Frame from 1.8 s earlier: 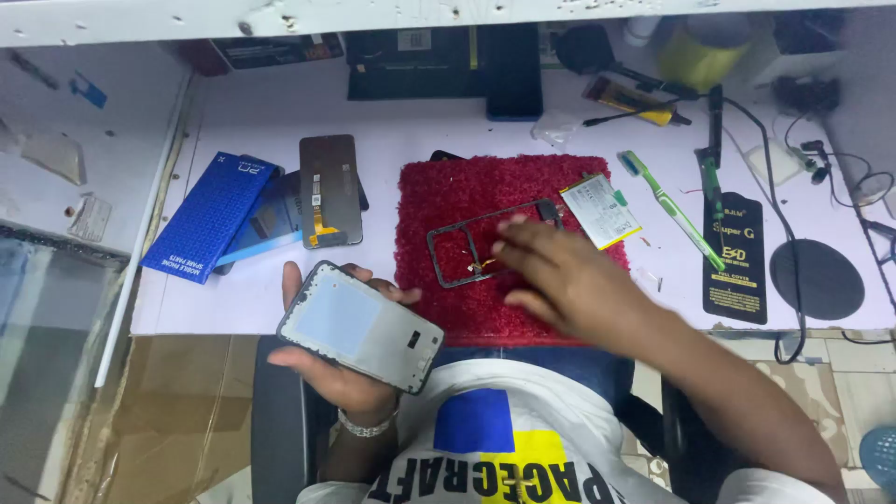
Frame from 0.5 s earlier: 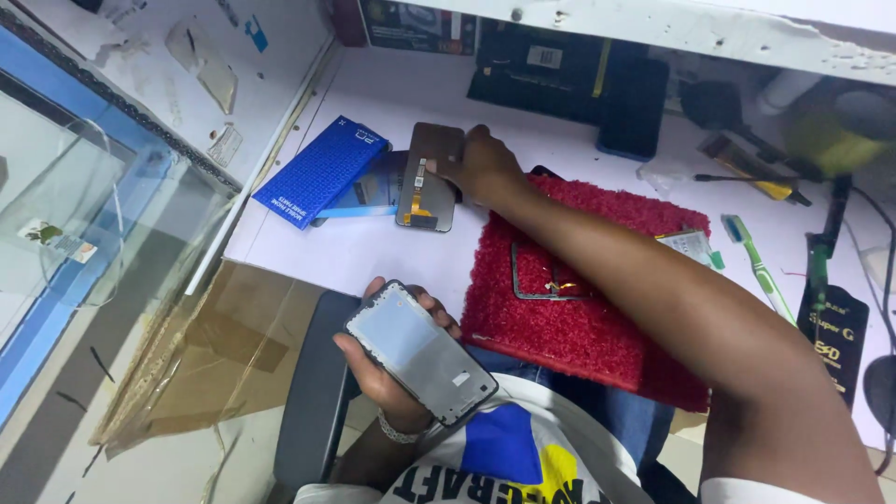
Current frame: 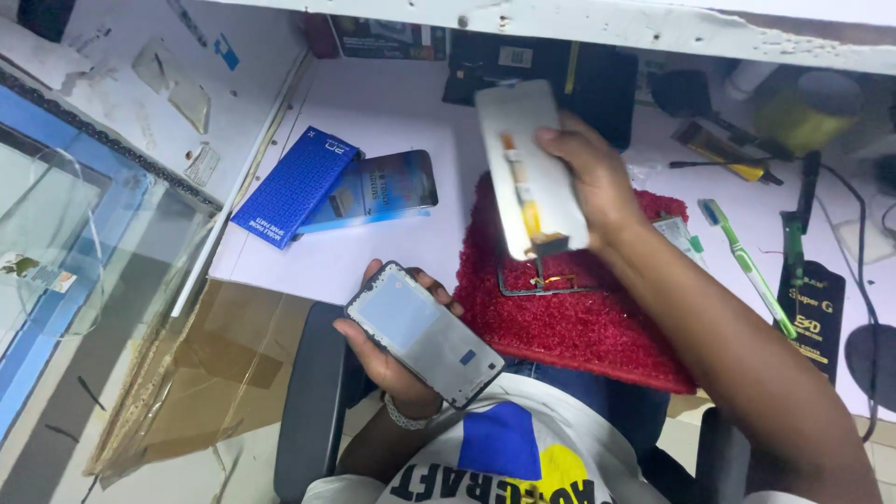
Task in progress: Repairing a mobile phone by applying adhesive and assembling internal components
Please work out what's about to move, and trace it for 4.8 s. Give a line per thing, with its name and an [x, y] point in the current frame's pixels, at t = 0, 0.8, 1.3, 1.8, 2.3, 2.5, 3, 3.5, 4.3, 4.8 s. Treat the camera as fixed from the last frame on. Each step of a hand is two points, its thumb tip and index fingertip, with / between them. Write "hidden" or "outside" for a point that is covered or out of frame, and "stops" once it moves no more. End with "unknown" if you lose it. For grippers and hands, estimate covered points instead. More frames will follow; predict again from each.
phone chassis with circuit board: [424, 333] [510, 321] [507, 328] [517, 349] [530, 347] [519, 343] [556, 353] [549, 345] [552, 333] [519, 295]
replacement screen with orange flex cable: [531, 169] [765, 307] [708, 381] [708, 404] [621, 372] [589, 363] [570, 355] [557, 349] hidden hidden
left hand: [344, 326]/[377, 260] [439, 363]/[464, 253] [444, 383]/[465, 268] [473, 420]/[478, 291] [527, 422]/[521, 297] [533, 423]/[530, 296] [530, 423]/[535, 298] [532, 414]/[526, 293] [479, 280]/[563, 257] [444, 293]/[525, 247]
right hand: [539, 139]/[530, 117] [812, 322]/[742, 249] [666, 439]/[686, 336] [678, 462]/[691, 360] [584, 425]/[610, 323] [565, 418]/[581, 324] [545, 417]/[561, 330] [549, 384]/[553, 325] [564, 336]/[538, 325] [510, 328]/[517, 303]

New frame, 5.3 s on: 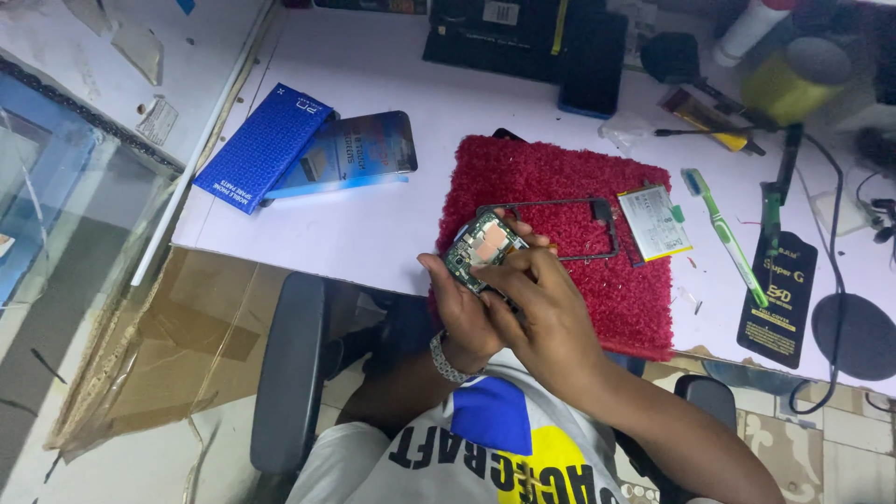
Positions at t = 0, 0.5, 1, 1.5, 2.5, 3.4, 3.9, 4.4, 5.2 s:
phone chassis with circuit board: [496, 263] [497, 264] [497, 262] [498, 263] [500, 270] [501, 273] [500, 273] [499, 268] [523, 285]
left hand: [424, 259]/[505, 215] [424, 259]/[502, 216] [425, 262]/[500, 219] [427, 266]/[499, 221] [426, 273]/[496, 225] [427, 275]/[495, 228] [428, 270]/[498, 227] [427, 250]/[498, 220] [437, 239]/[517, 223]
right hand: [484, 297]/[477, 274] [495, 295]/[511, 279] [485, 290]/[482, 287] [485, 293]/[481, 283] [483, 300]/[478, 283] [475, 306]/[468, 283] [476, 308]/[468, 286] [488, 299]/[483, 284] [701, 171]/[711, 154]

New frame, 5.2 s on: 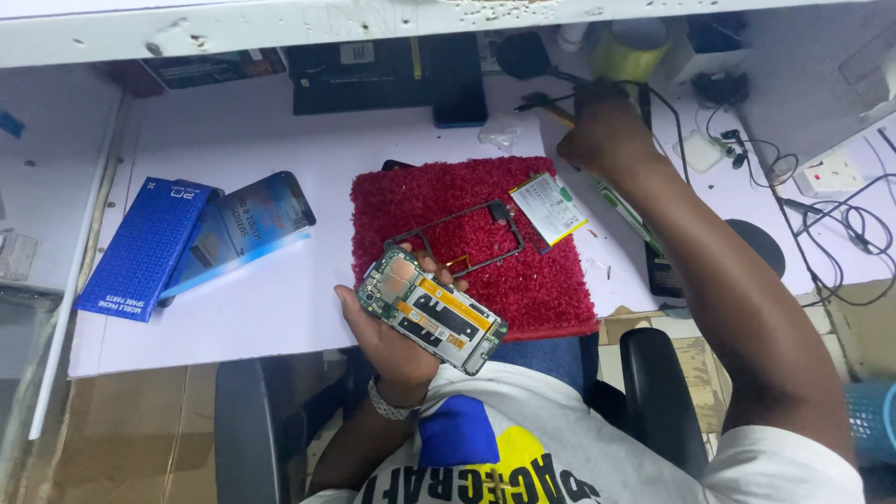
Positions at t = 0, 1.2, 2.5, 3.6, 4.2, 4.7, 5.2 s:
adhesive tube with yellow collar: [563, 115] [591, 216] [540, 237] [523, 286] [524, 282] [520, 286] [470, 261]
small black tube cap: hidden [534, 297] [477, 286] [443, 317] [445, 326] [443, 324] [388, 312]
left hand: [340, 292]/[409, 254] [352, 278]/[429, 244] [369, 325]/[351, 283] [445, 322]/[442, 309] [442, 334]/[454, 328] [448, 331]/[444, 321] [345, 296]/[331, 281]
right hand: [574, 151]/[578, 133] [588, 200]/[548, 190] [520, 242]/[508, 237] [504, 293]/[488, 286] [510, 287]/[496, 282] [506, 290]/[492, 283] [452, 275]/[459, 279]

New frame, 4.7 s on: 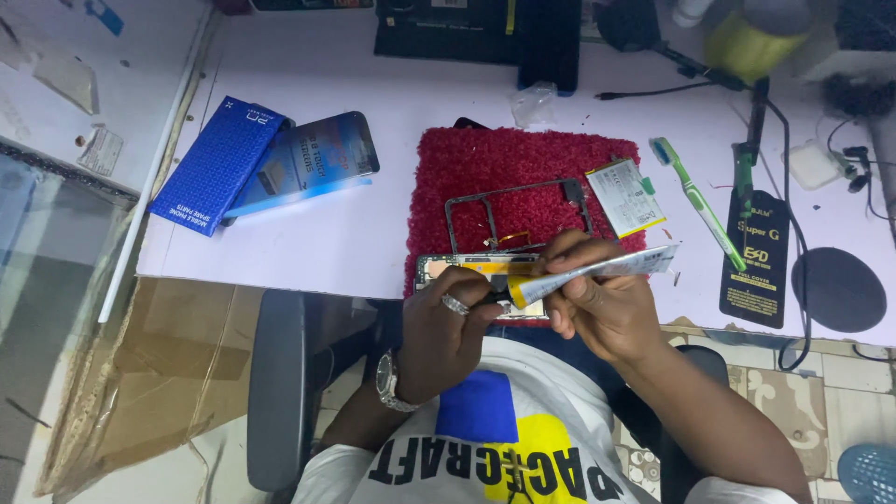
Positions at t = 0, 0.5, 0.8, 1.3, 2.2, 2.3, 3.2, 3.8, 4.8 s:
adhesive tube with yellow collar: [592, 273] [538, 238] [521, 243] [512, 248] [528, 256] [533, 254] [567, 254] [504, 283] [535, 291]
small black tube cap: [494, 297] [443, 277] [414, 266] [371, 249] stops
left hand: [499, 305]/[494, 294] [396, 250]/[384, 232] [394, 251]/[386, 233] [456, 344]/[447, 270] [464, 327]/[447, 272] stops
right hand: [569, 274]/[554, 264] [510, 248]/[515, 254] [494, 239]/[506, 251] [495, 239]/[500, 243] [514, 243]/[513, 245] [521, 240]/[520, 242] [558, 239]/[558, 239] [495, 274]/[491, 266] [521, 280]/[518, 268]

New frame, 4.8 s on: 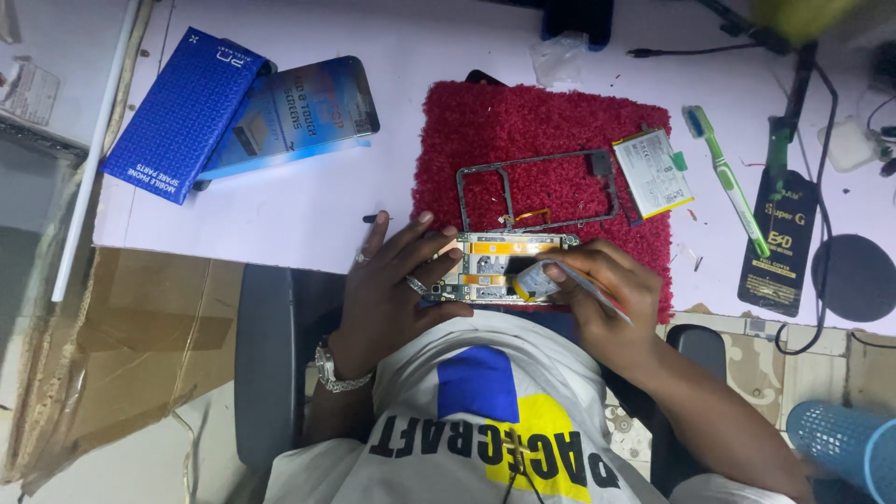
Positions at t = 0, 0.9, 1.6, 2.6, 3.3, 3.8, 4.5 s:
phone chassis with circuit board: [501, 267] [501, 267] [495, 275] [492, 275] [496, 287] [497, 287] [491, 278]
adhesive tube with yellow collar: [567, 284] [667, 105] [654, 83] stops
silver phone battery with yellow edges: [652, 172] [652, 172] [652, 172] [652, 172] [649, 176] [686, 146] [532, 305]
left hand: [476, 312]/[462, 253] [473, 325]/[464, 253] [467, 314]/[461, 282] [399, 267]/[457, 208] [392, 243]/[497, 200] [394, 242]/[496, 204] [395, 244]/[483, 205]
right hand: [547, 268]/[545, 255] [641, 106]/[674, 78] [518, 337]/[521, 250] [505, 348]/[493, 332] [633, 205]/[700, 133] [708, 175]/[718, 133] [526, 344]/[533, 286]

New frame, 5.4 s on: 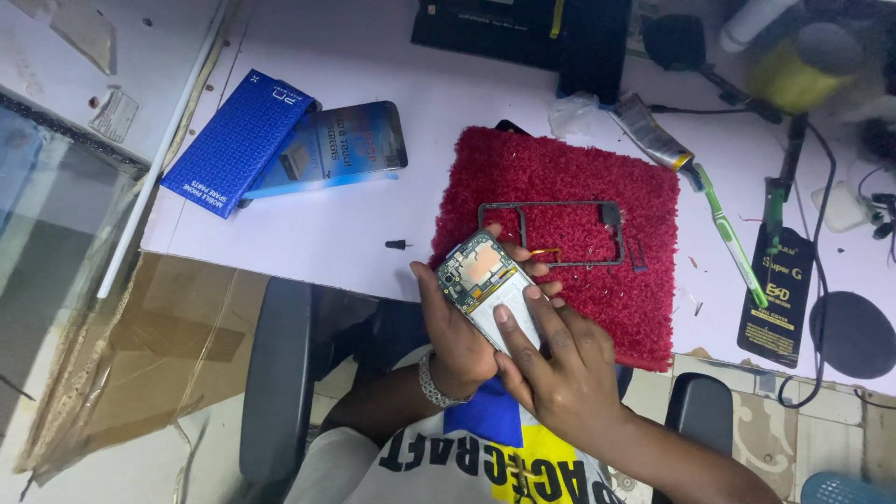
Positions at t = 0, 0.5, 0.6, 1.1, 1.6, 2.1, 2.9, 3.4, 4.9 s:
phone chassis with circuit board: [498, 295] [497, 296] [497, 296] [504, 307] [534, 294] [544, 289] [536, 286] [547, 292] [543, 289]
silver phone battery with yellow edges: [510, 316] [509, 315] [508, 316] [517, 323] [547, 315] [553, 308] [540, 305] stops
left hand: [415, 263]/[499, 231] [417, 264]/[497, 233] [417, 263]/[497, 235] [416, 258]/[502, 229] [485, 291]/[515, 252] [539, 309]/[531, 265] [541, 296]/[544, 247] [548, 302]/[541, 269] [547, 297]/[542, 267]
right hand: [498, 354]/[502, 312] [495, 354]/[497, 312] [494, 355]/[497, 312] [570, 322]/[567, 282] [559, 328]/[563, 298] [561, 325]/[569, 294] [556, 330]/[589, 293] [574, 308]/[573, 287] [549, 303]/[556, 269]

